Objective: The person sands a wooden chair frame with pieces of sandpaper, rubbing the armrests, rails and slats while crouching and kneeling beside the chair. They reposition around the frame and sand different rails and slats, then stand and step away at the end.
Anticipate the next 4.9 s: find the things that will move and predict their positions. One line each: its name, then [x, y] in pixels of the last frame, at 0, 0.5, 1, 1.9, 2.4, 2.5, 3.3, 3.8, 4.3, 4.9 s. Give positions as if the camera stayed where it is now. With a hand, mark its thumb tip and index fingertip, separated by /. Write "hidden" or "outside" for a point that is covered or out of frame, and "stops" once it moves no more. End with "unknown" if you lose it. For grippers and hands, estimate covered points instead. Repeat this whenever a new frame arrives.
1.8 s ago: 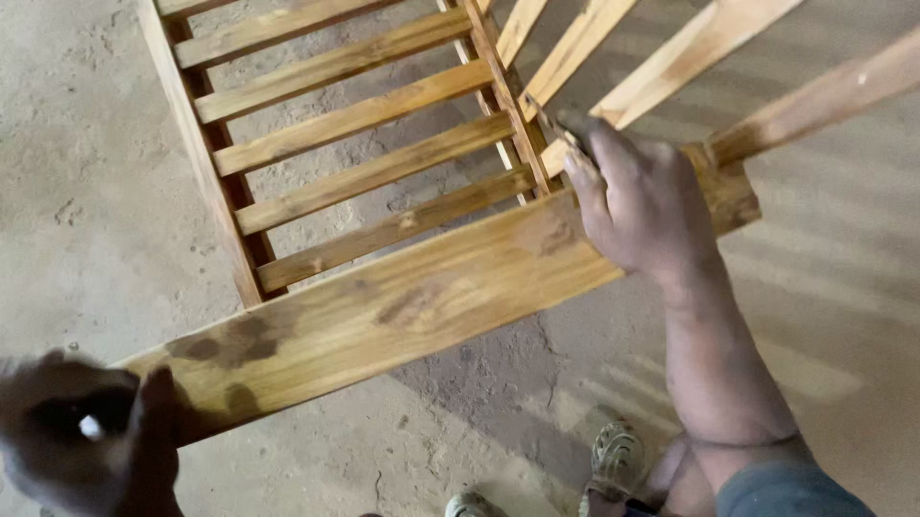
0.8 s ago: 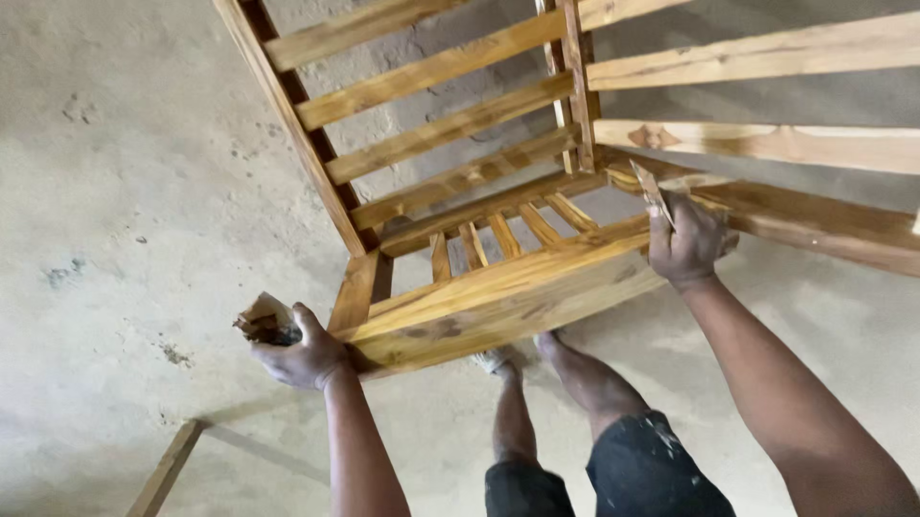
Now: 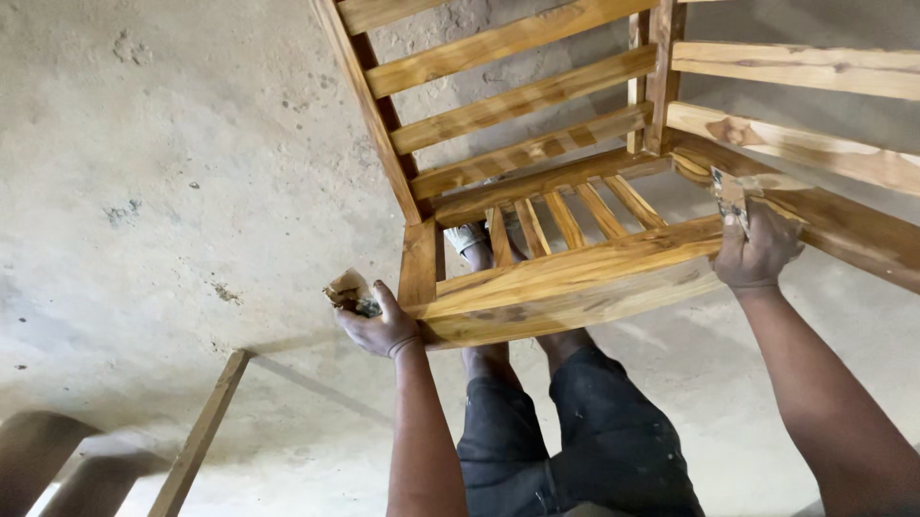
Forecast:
slatted wooden chair frame: [589, 82] [589, 79] [589, 77] [583, 58] stops
scraper heaped with brown putty: [352, 294] [356, 291] [356, 298] [537, 259] [437, 304] [420, 345] [435, 334] stops
dark putty-smeared scraper blade: [730, 198] [716, 197] [716, 189] [530, 213] [541, 242] [522, 198] [372, 269] [366, 286] [358, 277] [361, 277]
left hand: [376, 283]/[334, 308] [385, 281]/[350, 299] [386, 283]/[340, 294] [530, 259]/[525, 230] [450, 323]/[429, 314] [433, 348]/[417, 342] [446, 339]/[461, 331] stops
right hand: [729, 215]/[731, 209] [721, 213]/[723, 198] [716, 204]/[719, 196] [572, 229]/[533, 229] [552, 239]/[530, 248] [525, 216]/[501, 210] [381, 268]/[361, 267] [379, 266]/[365, 279] [367, 271]/[361, 281] [370, 271]/[357, 280]

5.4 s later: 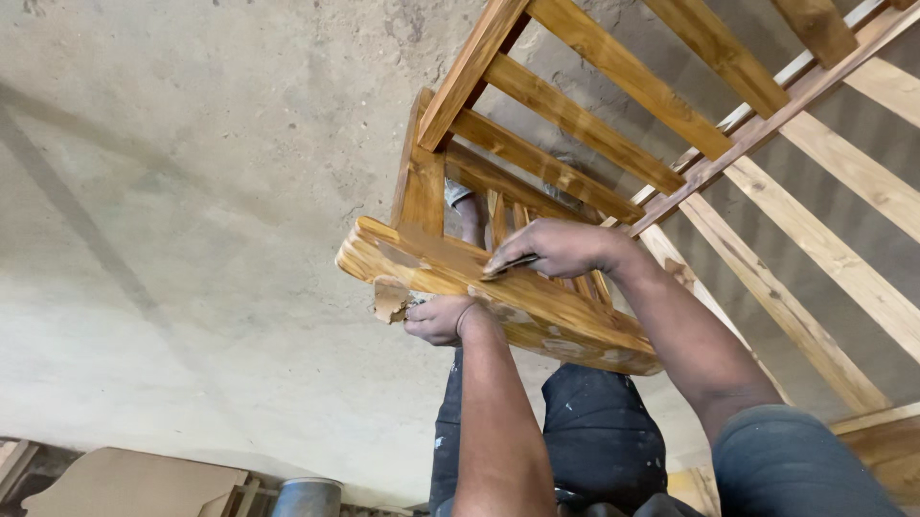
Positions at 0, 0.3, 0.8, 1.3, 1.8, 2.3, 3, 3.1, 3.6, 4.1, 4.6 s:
dark putty-smeared scraper blade: [506, 267] [441, 228] [440, 214] [544, 294] [473, 260] [462, 242] [586, 289] [567, 261] [568, 255] [553, 280] [602, 285]
right hand: [517, 264]/[481, 268] [462, 238]/[425, 220] [448, 221]/[424, 217] [565, 298]/[525, 301] [500, 266]/[461, 255] [480, 240]/[450, 238] [600, 288]/[572, 293] [580, 268]/[560, 257] [596, 264]/[566, 251] [574, 267]/[536, 285] [630, 276]/[596, 285]

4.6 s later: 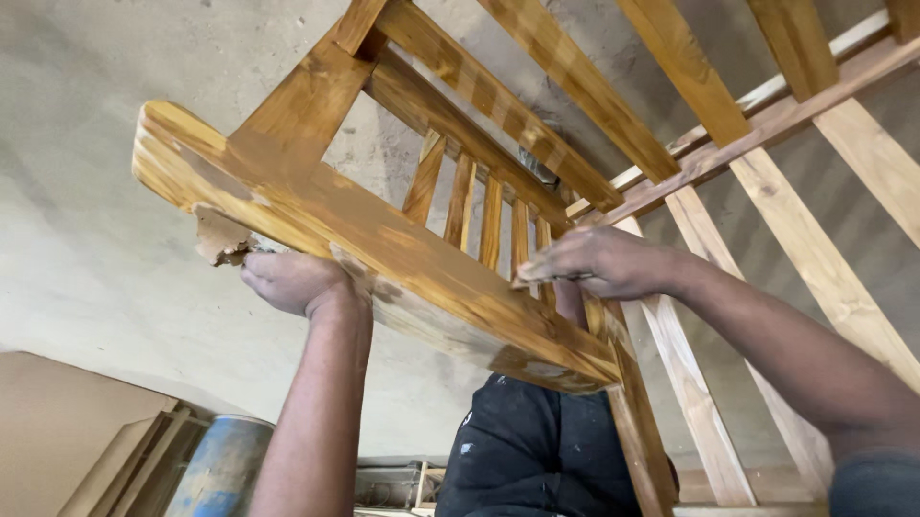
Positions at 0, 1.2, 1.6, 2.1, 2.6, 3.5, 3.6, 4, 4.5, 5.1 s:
dark putty-smeared scraper blade: [533, 279] [571, 300] [571, 300] [574, 329] [606, 339] [640, 365] [624, 353] [624, 374] [633, 359] [612, 358]
left hand: [249, 257]/[270, 244] [239, 256]/[236, 238] [242, 254]/[242, 232] [237, 257]/[229, 237] [232, 263]/[226, 245] [230, 255]/[245, 228] [236, 254]/[259, 224] [222, 255]/[244, 234] [210, 256]/[213, 242] [213, 264]/[226, 244]
right hand: [574, 273]/[525, 277] [596, 310]/[573, 300] [598, 323]/[569, 304] [597, 328]/[556, 334] [629, 343]/[599, 343] [652, 382]/[631, 365] [638, 364]/[621, 353] [634, 385]/[612, 367] [640, 374]/[625, 354] [623, 374]/[599, 347]

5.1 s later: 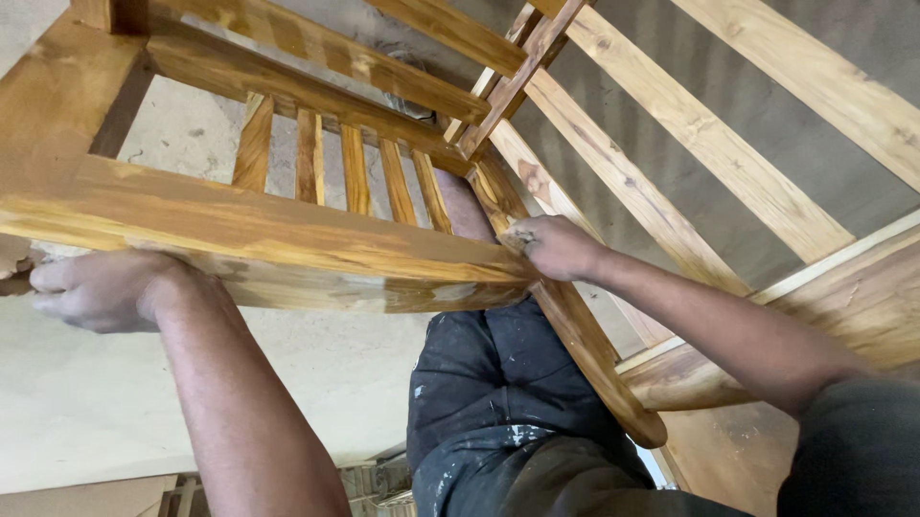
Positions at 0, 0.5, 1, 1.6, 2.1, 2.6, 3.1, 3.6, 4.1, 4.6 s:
scraper heaped with brown putty: [22, 264] [3, 263] [14, 255] [18, 255] [13, 249] [20, 241] [24, 235] [21, 229] outside [4, 231]
dark putty-smeared scraper blade: [517, 237] [538, 245] [469, 246] [463, 233] [371, 206] [209, 135] outside outside outside outside
left hand: [39, 288]/[56, 265] [41, 284]/[57, 272] [45, 279]/[55, 278] [39, 277]/[61, 280] [31, 270]/[64, 268] [32, 262]/[58, 268] [32, 258]/[75, 263] [23, 253]/[64, 265] outside/[43, 252] outside/[39, 253]
right hand: [531, 247]/[504, 231] [551, 258]/[527, 248] [472, 257]/[447, 250] [451, 243]/[435, 239] [347, 209]/[319, 197] [104, 119]/[66, 106] outside outside outside outside

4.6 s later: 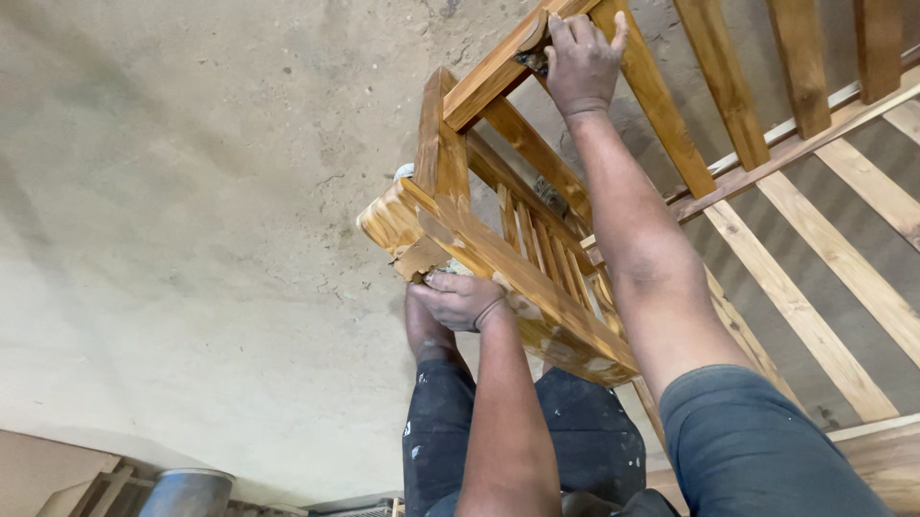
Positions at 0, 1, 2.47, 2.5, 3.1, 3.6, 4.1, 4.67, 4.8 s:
scraper heaped with brown putty: [424, 260] [415, 264] [406, 269] stops
dark putty-smeared scraper blade: [536, 46] [548, 76] [548, 76] [548, 76] hidden hidden hidden hidden hidden
left hand: [431, 272]/[420, 274] [430, 277]/[422, 280] [419, 285]/[411, 283] stops
right hand: [546, 42]/[549, 11] [557, 112]/[561, 116] [582, 247]/[590, 251] [581, 248]/[588, 248] [596, 265]/[566, 243] [596, 263]/[566, 242] [603, 266]/[566, 242] [602, 263]/[572, 250] [596, 255]/[565, 243]

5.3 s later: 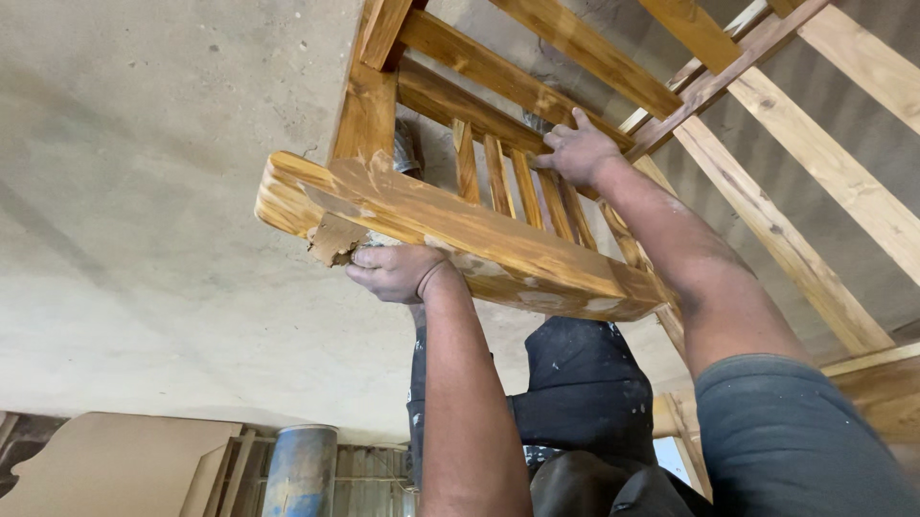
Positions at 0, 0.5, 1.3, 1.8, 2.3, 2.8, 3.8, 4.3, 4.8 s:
right hand: [562, 164]/[533, 164] [548, 158]/[505, 133] [510, 145]/[477, 119] [508, 141]/[485, 114] [475, 130]/[476, 98] [491, 120]/[485, 95] [494, 124]/[486, 94] [512, 138]/[481, 102] [518, 142]/[486, 102]

